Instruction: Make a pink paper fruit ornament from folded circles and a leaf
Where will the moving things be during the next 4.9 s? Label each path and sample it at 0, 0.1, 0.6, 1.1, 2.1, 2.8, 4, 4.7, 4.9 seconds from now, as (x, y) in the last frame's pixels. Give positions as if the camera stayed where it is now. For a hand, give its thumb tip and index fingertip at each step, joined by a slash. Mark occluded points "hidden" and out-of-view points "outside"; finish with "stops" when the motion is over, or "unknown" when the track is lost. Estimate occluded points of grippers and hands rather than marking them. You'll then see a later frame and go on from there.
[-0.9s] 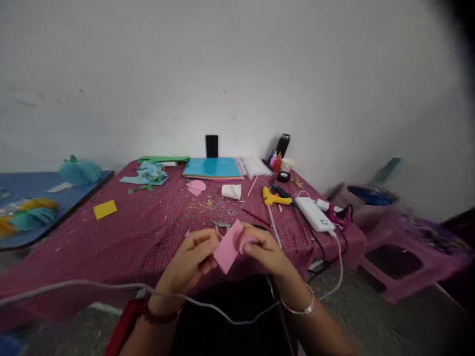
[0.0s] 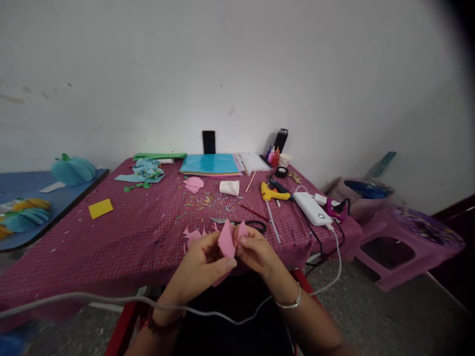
folded pink paper sheet: (226, 244) (226, 246) (224, 251) (224, 235) (228, 222) (220, 234) (221, 229) (221, 239) (229, 259)
rounded pink paper template: (242, 232) (243, 232) (243, 232) (243, 234) (248, 223) (240, 233) (238, 231) (247, 224) (230, 246)
left hand: (239, 261)/(241, 238) (238, 261)/(240, 240) (223, 233)/(219, 245) (218, 223)/(214, 236) (211, 240)/(212, 230) (220, 239)/(224, 241) (211, 232)/(212, 253) (226, 245)/(222, 257) (231, 262)/(228, 268)
right hand: (240, 240)/(238, 244) (241, 239)/(239, 243) (243, 237)/(239, 244) (239, 239)/(237, 244) (245, 226)/(239, 225) (243, 241)/(234, 241) (234, 234)/(232, 238) (240, 229)/(235, 228) (230, 250)/(232, 253)

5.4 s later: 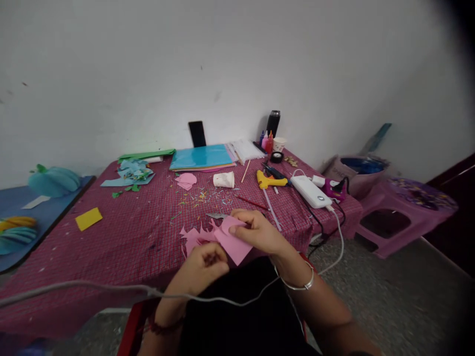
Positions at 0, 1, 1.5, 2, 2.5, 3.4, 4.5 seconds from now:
folded pink paper sheet: (234, 243) (205, 236) (208, 228) (200, 228) (208, 234) (212, 226) (212, 225)
rounded pink paper template: (231, 226) (225, 241) (218, 225) (208, 222) (215, 233) (214, 228) (214, 229)
left hand: (232, 266)/(229, 269) (213, 238)/(207, 232) (205, 229)/(209, 226) (203, 226)/(201, 222) (209, 237)/(208, 230) (209, 232)/(210, 231) (208, 228)/(210, 229)
right hand: (229, 231)/(237, 237) (225, 252)/(216, 253) (229, 223)/(212, 218) (237, 216)/(223, 203) (223, 228)/(225, 226) (219, 222)/(224, 224) (221, 226)/(225, 227)

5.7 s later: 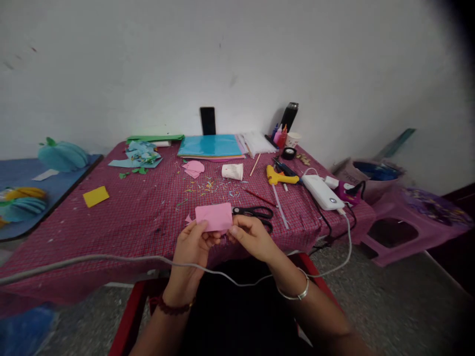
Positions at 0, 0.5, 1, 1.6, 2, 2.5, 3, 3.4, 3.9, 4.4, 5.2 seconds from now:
folded pink paper sheet: (214, 216) (219, 213) (219, 213) (219, 213) (219, 213) (216, 214) (219, 215) (218, 216) (222, 220) (227, 218) (215, 214)
rounded pink paper template: (215, 221) (220, 219) (220, 218) (220, 218) (221, 218) (218, 219) (220, 220) (219, 221) (221, 227) (226, 225) (214, 220)
left hand: (212, 221)/(212, 220) (190, 215)/(206, 230) (211, 225)/(209, 239) (211, 221)/(208, 235) (212, 222)/(209, 234) (210, 222)/(207, 235) (212, 223)/(209, 234) (207, 222)/(207, 237) (208, 226)/(210, 243) (220, 233)/(217, 232) (219, 221)/(214, 223)
right hand: (229, 227)/(234, 239) (228, 220)/(233, 233) (227, 223)/(234, 234) (242, 217)/(235, 239) (239, 218)/(235, 236) (236, 220)/(237, 236) (236, 220)/(237, 237) (235, 222)/(237, 237) (228, 229)/(229, 238) (231, 229)/(224, 229) (226, 224)/(229, 232)

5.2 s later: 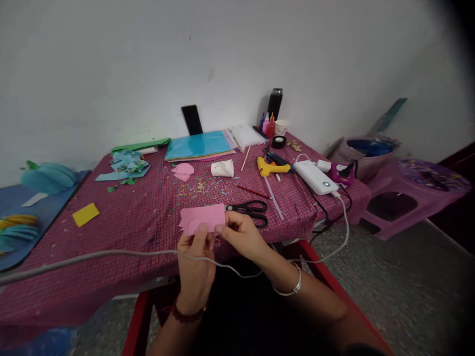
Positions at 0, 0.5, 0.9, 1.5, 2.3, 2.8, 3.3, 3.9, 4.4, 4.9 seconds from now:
folded pink paper sheet: (203, 218) (163, 214) (151, 204) (150, 190) (166, 192) (168, 193) stops
rounded pink paper template: (203, 223) (166, 220) (155, 210) (155, 196) (169, 199) (171, 199) stops
black-handled scissors: (241, 209) (235, 211) (249, 209) (204, 220) (209, 222) (210, 224) (210, 223) (212, 222) stops
left hand: (207, 224)/(203, 226) (176, 217)/(171, 227) (166, 205)/(161, 212) (169, 193)/(165, 200) (184, 195)/(185, 201) (185, 196)/(185, 200) (188, 196)/(186, 200) stops
right hand: (216, 226)/(220, 233) (252, 215)/(241, 211) (247, 213)/(240, 200) (215, 243)/(198, 207) (222, 248)/(199, 215) (220, 245)/(201, 210) (219, 244)/(200, 212) (221, 244)/(204, 212) (221, 246)/(207, 214) (223, 244)/(209, 216)

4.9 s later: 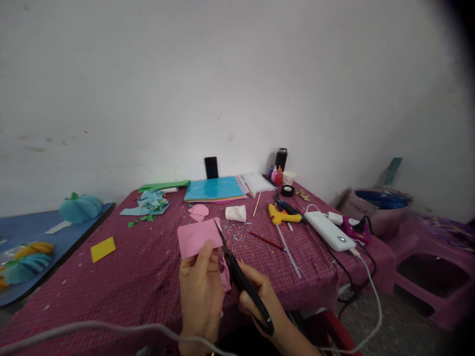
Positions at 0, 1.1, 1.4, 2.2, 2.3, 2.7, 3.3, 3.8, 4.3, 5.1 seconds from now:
folded pink paper sheet: (200, 237) (201, 234) (206, 240) (209, 241) (209, 240) (207, 240) (202, 239) (193, 241) (191, 251) (202, 264)
rounded pink paper template: (201, 242) (201, 240) (206, 245) (209, 247) (209, 246) (207, 246) (202, 245) (194, 247) (190, 258) (200, 269)
left hand: (215, 242)/(209, 245) (217, 244)/(212, 249) (222, 250)/(218, 253) (222, 252)/(218, 257) (222, 253)/(218, 258) (220, 250)/(214, 258) (214, 251)/(209, 254) (200, 253)/(200, 253) (195, 266)/(197, 266) (206, 280)/(207, 281)
right hand: (242, 300)/(227, 264) (244, 301)/(230, 268) (249, 302)/(229, 263) (251, 301)/(232, 270) (248, 301)/(233, 269) (252, 301)/(233, 267) (252, 296)/(233, 266) (248, 295)/(229, 267) (250, 304)/(225, 275) (243, 304)/(223, 272)

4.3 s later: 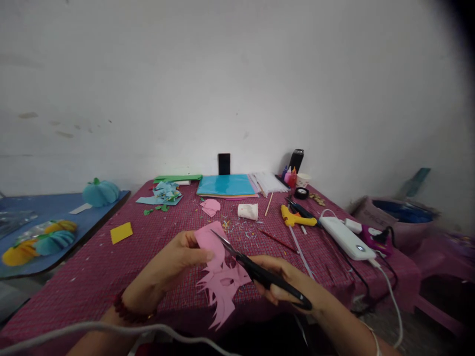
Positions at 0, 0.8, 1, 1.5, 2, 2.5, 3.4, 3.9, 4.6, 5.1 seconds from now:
folded pink paper sheet: (211, 242) (221, 256) (222, 257) (223, 264) (224, 270) (225, 275) (226, 278) (231, 264) (220, 226) (182, 219)
rounded pink paper template: (210, 248) (220, 261) (220, 262) (222, 269) (223, 274) (224, 279) (225, 280) (230, 266) (220, 227) (182, 219)
black-handled scissors: (252, 267) (253, 271) (255, 271) (261, 274) (268, 274) (272, 275) (280, 261) (256, 253) (273, 261) (273, 261)
left hand: (215, 257)/(216, 257) (225, 272)/(227, 273) (225, 274)/(227, 274) (224, 279)/(227, 279) unknown
right hand: (272, 300)/(242, 270) (263, 299)/(241, 266) (266, 296)/(241, 268) (271, 299)/(247, 271) (283, 304)/(253, 271) (286, 302)/(255, 273) (279, 279)/(260, 254) (267, 262)/(258, 256) (226, 238)/(226, 235) (230, 228)/(224, 228)

